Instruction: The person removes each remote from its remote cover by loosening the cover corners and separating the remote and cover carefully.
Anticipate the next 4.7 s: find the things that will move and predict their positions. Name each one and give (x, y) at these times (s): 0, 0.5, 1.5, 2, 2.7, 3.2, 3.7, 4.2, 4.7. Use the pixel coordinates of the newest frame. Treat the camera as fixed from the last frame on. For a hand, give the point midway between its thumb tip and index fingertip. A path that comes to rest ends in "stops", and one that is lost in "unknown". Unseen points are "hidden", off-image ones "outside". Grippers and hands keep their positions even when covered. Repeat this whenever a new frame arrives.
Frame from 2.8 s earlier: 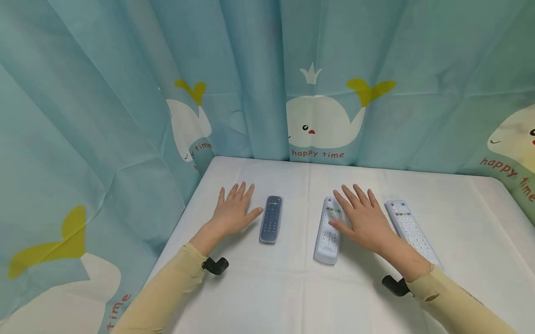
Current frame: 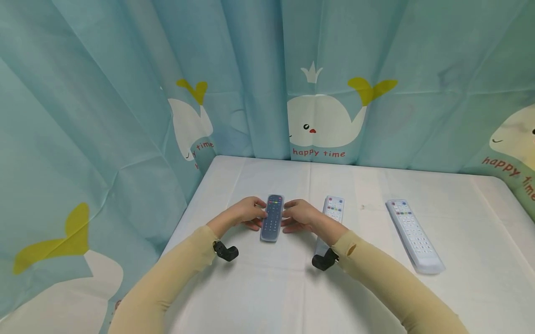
black remote control: (272, 218) (272, 218) (272, 212) (273, 204) (275, 196) (275, 191) (274, 194) (273, 198) (270, 203)
translucent silicone remote cover: (271, 223) (271, 222) (272, 217) (272, 209) (275, 200) (275, 194) (274, 197) (274, 200) (271, 203)
left hand: (266, 211) (267, 213) (266, 206) (267, 199) (268, 193) (268, 191) (267, 194) (264, 197) (264, 204)
right hand: (283, 211) (282, 211) (280, 204) (281, 199) (282, 194) (281, 191) (280, 193) (279, 199) (278, 204)

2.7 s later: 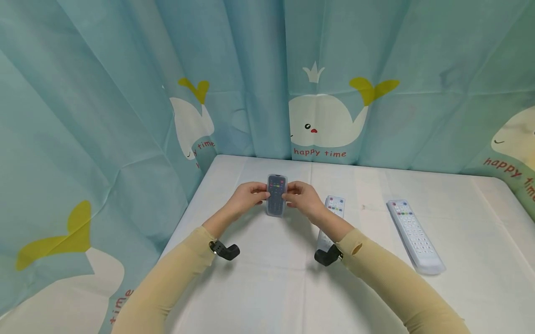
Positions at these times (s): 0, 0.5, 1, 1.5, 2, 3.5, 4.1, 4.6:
black remote control: (276, 196) (276, 191) (275, 193) (274, 197) (271, 202) (271, 222) (272, 222) (274, 216)
translucent silicone remote cover: (276, 199) (276, 194) (275, 196) (274, 199) (272, 202) (270, 224) (271, 227) (273, 222)
left hand: (269, 192) (268, 190) (268, 194) (265, 196) (265, 204) (268, 218) (268, 215) (269, 209)
right hand: (283, 193) (282, 190) (281, 193) (280, 198) (279, 203) (281, 218) (282, 214) (282, 209)

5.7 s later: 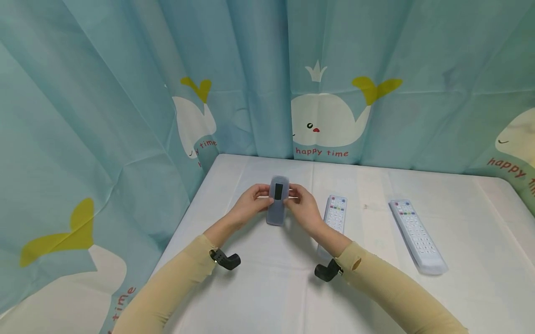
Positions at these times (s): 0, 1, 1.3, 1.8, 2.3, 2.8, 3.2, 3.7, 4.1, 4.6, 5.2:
right hand: (285, 193) (285, 180) (283, 180) (282, 182) (284, 180) (285, 179) (286, 179) (286, 179) (284, 178) (285, 182) (282, 189)

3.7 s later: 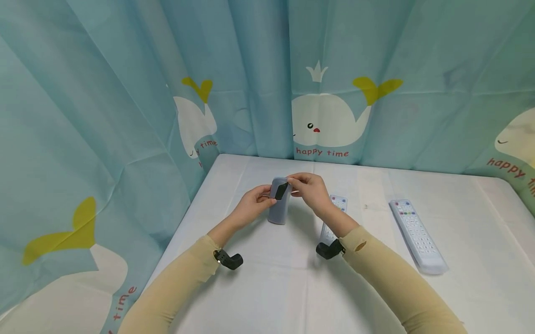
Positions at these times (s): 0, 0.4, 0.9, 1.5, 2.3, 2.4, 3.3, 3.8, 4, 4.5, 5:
left hand: (277, 194) (277, 194) (276, 194) (275, 194) (272, 179) (271, 179) (273, 177) (272, 181) (272, 184) (271, 187) (271, 192)
right hand: (287, 179) (285, 178) (285, 182) (283, 188) (277, 191) (278, 191) (279, 192) (280, 193) (280, 195) (282, 192) (286, 192)

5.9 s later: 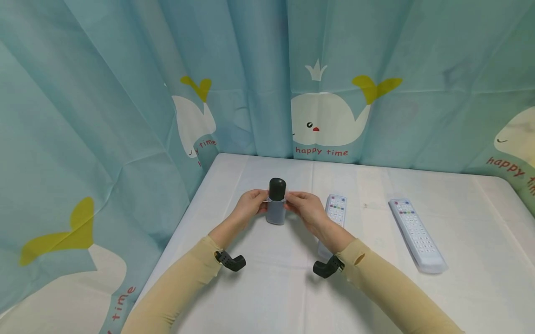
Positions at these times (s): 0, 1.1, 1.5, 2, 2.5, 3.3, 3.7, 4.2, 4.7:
right hand: (285, 196) (283, 198) (283, 197) (283, 199) (285, 202) (284, 205) (287, 183) (275, 183) (280, 181)

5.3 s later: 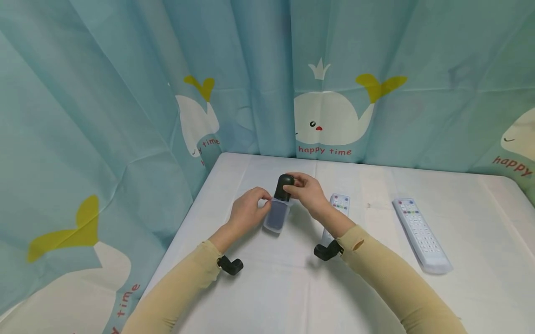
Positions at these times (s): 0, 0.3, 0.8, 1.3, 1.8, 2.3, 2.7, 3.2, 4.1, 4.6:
translucent silicone remote cover: (276, 216) (279, 218) (278, 221) (278, 225) (276, 229) (278, 223) (277, 223) (276, 225) (276, 229) (274, 232)
left hand: (270, 202) (270, 207) (274, 204) (288, 209) (289, 216) (276, 205) (272, 206) (272, 207) (288, 212) (288, 216)

